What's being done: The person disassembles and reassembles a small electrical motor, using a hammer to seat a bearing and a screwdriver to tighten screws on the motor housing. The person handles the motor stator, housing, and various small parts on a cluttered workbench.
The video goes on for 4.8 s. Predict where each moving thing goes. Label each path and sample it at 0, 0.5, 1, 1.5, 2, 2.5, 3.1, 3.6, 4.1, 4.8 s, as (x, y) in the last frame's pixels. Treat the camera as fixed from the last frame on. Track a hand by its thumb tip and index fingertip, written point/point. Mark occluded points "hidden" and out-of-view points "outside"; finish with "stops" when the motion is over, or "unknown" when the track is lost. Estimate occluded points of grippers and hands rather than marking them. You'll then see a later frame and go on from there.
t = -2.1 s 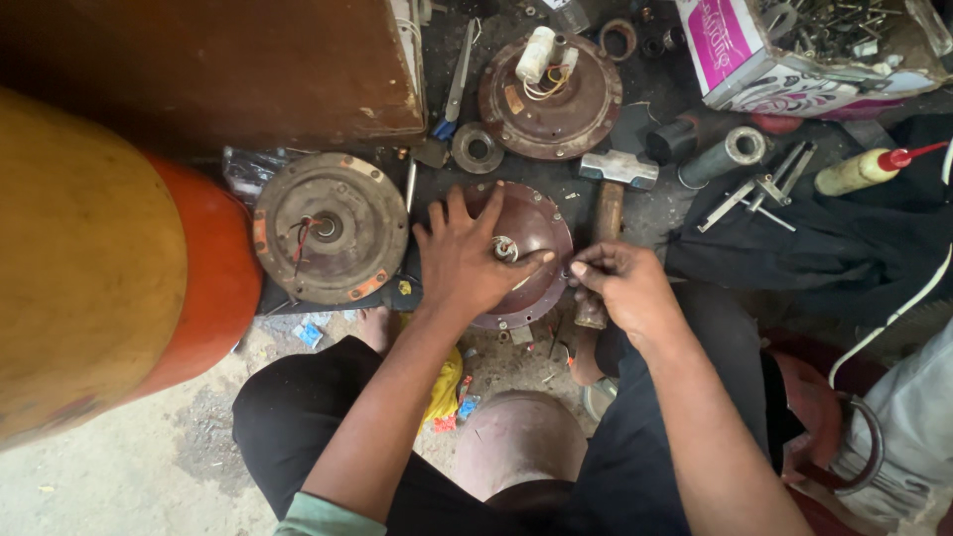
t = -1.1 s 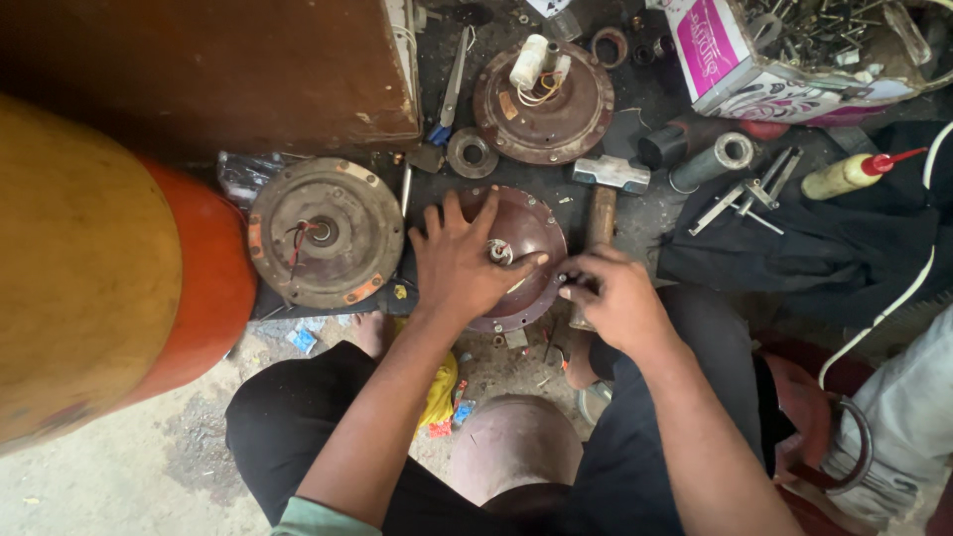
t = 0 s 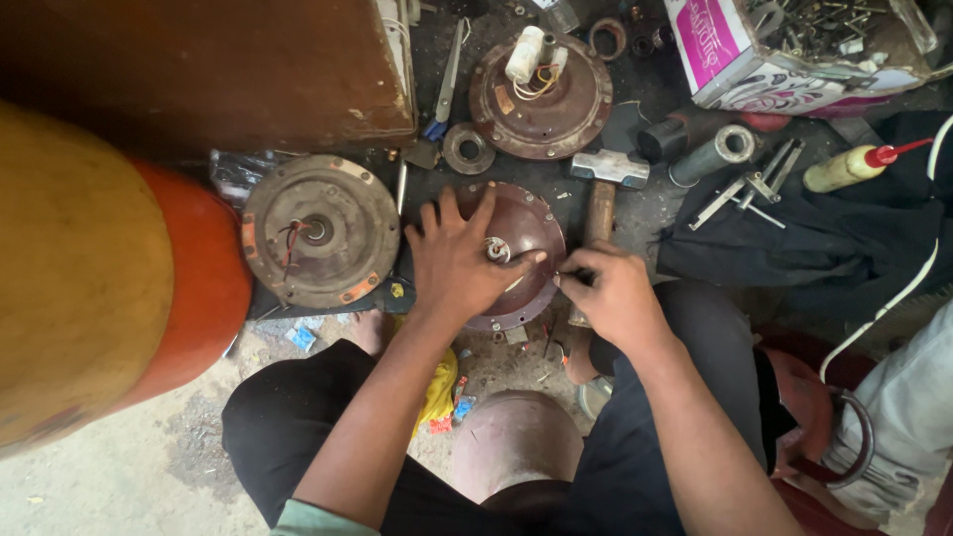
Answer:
left hand: (538, 264)/(489, 185) (539, 264)/(489, 186) (540, 263)/(489, 185) (540, 257)/(488, 183) (537, 261)/(488, 187) (536, 260)/(488, 183) (537, 259)/(487, 184) (538, 260)/(486, 185) (532, 245)/(461, 174) (494, 252)/(500, 233)
right hand: (562, 282)/(565, 268) (559, 284)/(562, 268) (566, 279)/(561, 266) (564, 286)/(570, 277) (568, 291)/(571, 277) (561, 287)/(572, 269) (564, 283)/(569, 271) (560, 274)/(569, 275) (624, 231)/(621, 209) (593, 280)/(588, 256)

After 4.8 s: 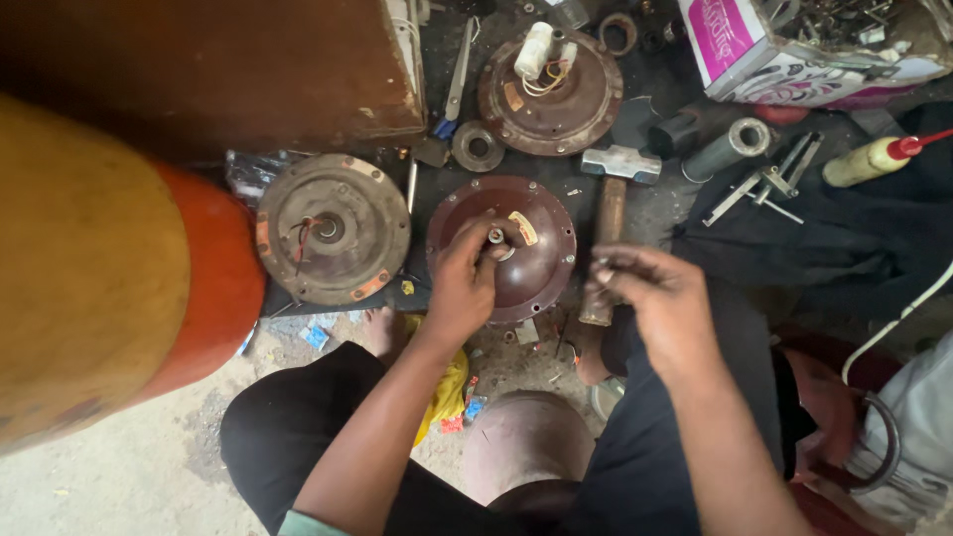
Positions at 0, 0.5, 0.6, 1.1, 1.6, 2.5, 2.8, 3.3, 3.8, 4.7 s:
small metal screw: (599, 268) (544, 304) (543, 304) (544, 305) (545, 303) hidden hidden hidden hidden hidden
right hand: (604, 276)/(599, 252) (549, 309)/(550, 297) (546, 311)/(545, 298) (551, 313)/(548, 302) (552, 310)/(547, 295) (571, 336)/(562, 308) (557, 327)/(553, 308) (576, 339)/(557, 311) (562, 316)/(554, 290) unknown

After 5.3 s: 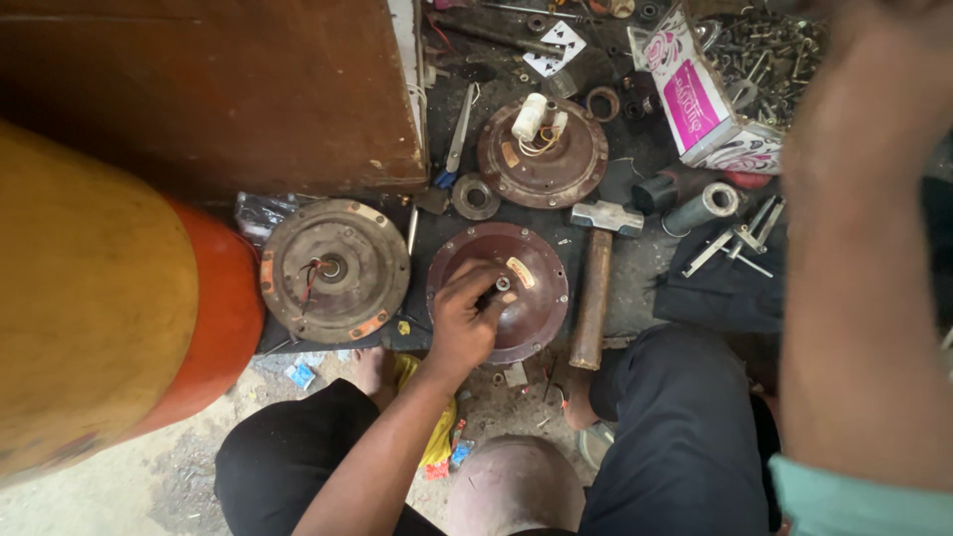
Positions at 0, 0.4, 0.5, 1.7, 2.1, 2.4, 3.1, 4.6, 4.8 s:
small metal screw: hidden (649, 132) (632, 143) hidden hidden hidden hidden hidden hidden
left hand: (509, 297)/(509, 280) (508, 299)/(507, 278) (508, 298)/(507, 277) (513, 302)/(512, 257) (515, 304)/(510, 254) (521, 313)/(518, 270) (525, 314)/(515, 268) (491, 298)/(501, 262) (489, 293)/(498, 266)

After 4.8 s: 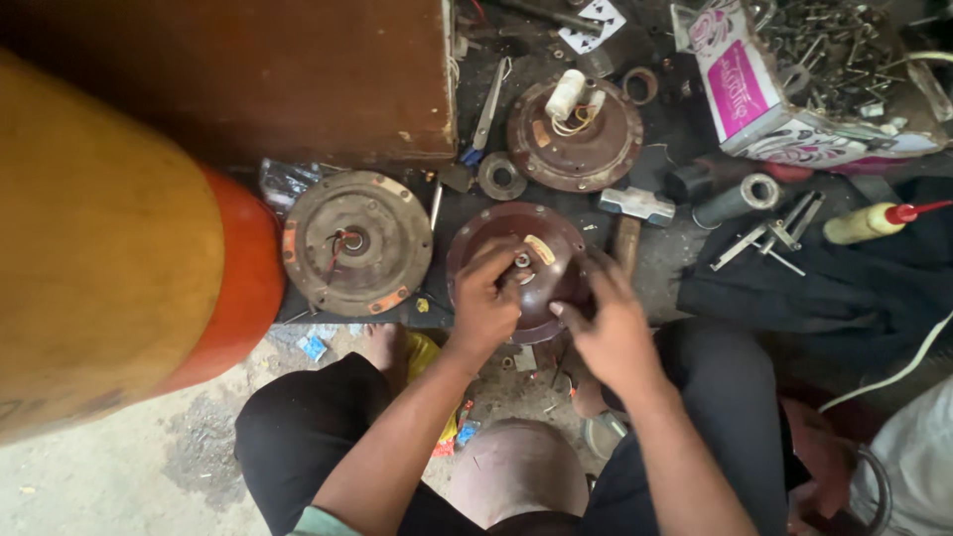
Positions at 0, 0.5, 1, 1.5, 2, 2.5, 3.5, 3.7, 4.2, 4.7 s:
left hand: (513, 275)/(525, 247) (546, 268)/(507, 209) (550, 264)/(519, 205) (517, 270)/(514, 208) (512, 273)/(509, 208) (514, 272)/(511, 209) (511, 267)/(514, 204) (512, 273)/(514, 208) (511, 269)/(509, 206) (518, 269)/(509, 207)
right hand: (562, 300)/(586, 249) (570, 279)/(598, 238) (572, 277)/(589, 235) (524, 267)/(519, 243) (516, 273)/(516, 243) (511, 268)/(525, 245) (512, 276)/(526, 248) (521, 268)/(524, 237) (496, 269)/(522, 242) (515, 274)/(544, 224)

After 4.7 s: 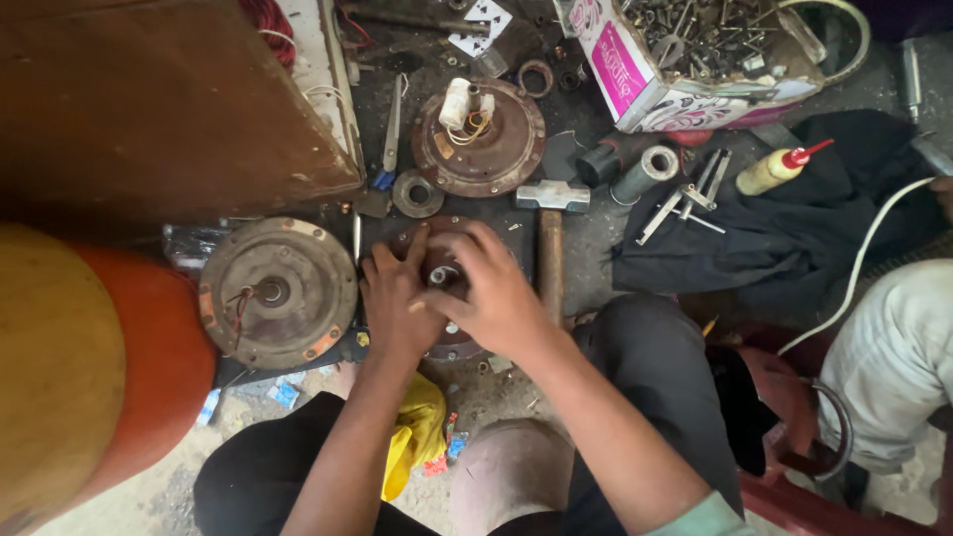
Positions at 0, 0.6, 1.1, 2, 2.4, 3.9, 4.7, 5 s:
red cordless drill: (675, 140) (675, 140) (675, 140) (680, 143) (681, 140) (740, 283) (619, 308) (606, 322)
left hand: (444, 285)/(421, 226) (474, 278)/(424, 226) (475, 278)/(428, 225) (479, 274)/(430, 221) (479, 272)/(432, 219) (476, 291)/(439, 229) stops
right hand: (425, 298)/(441, 243) (718, 198)/(725, 192) (648, 160)/(718, 121) (658, 135)/(660, 125) (654, 120)/(647, 103) (690, 341)/(697, 284) (605, 377)/(599, 346) (595, 392)/(593, 370)

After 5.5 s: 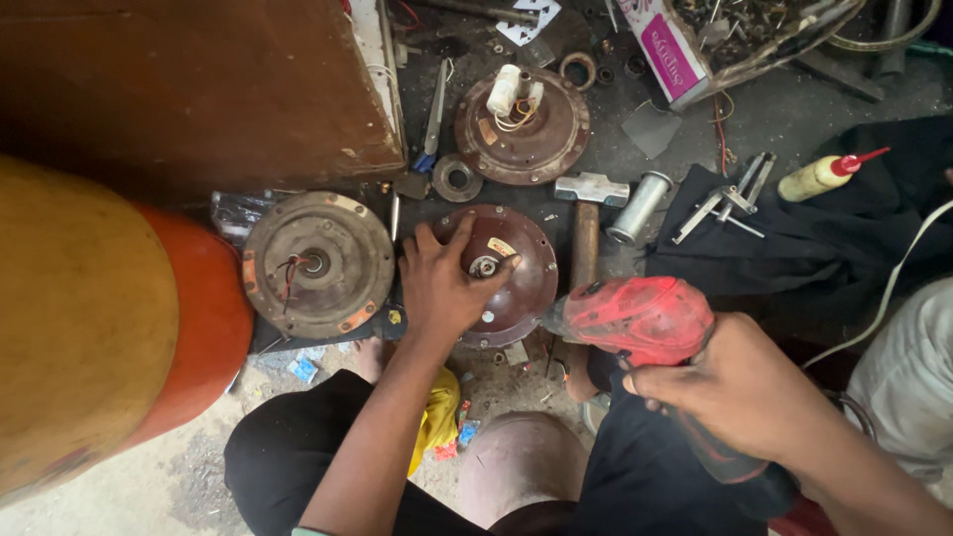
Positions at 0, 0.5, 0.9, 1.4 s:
red cordless drill: (642, 322) (602, 344) (597, 373) (748, 346)
left hand: (511, 269)/(470, 216) (515, 272)/(472, 216) (518, 271)/(477, 213) (489, 271)/(502, 247)
right hand: (628, 384)/(631, 369) (616, 389)/(596, 356) (608, 413)/(601, 349) (692, 391)/(697, 330)

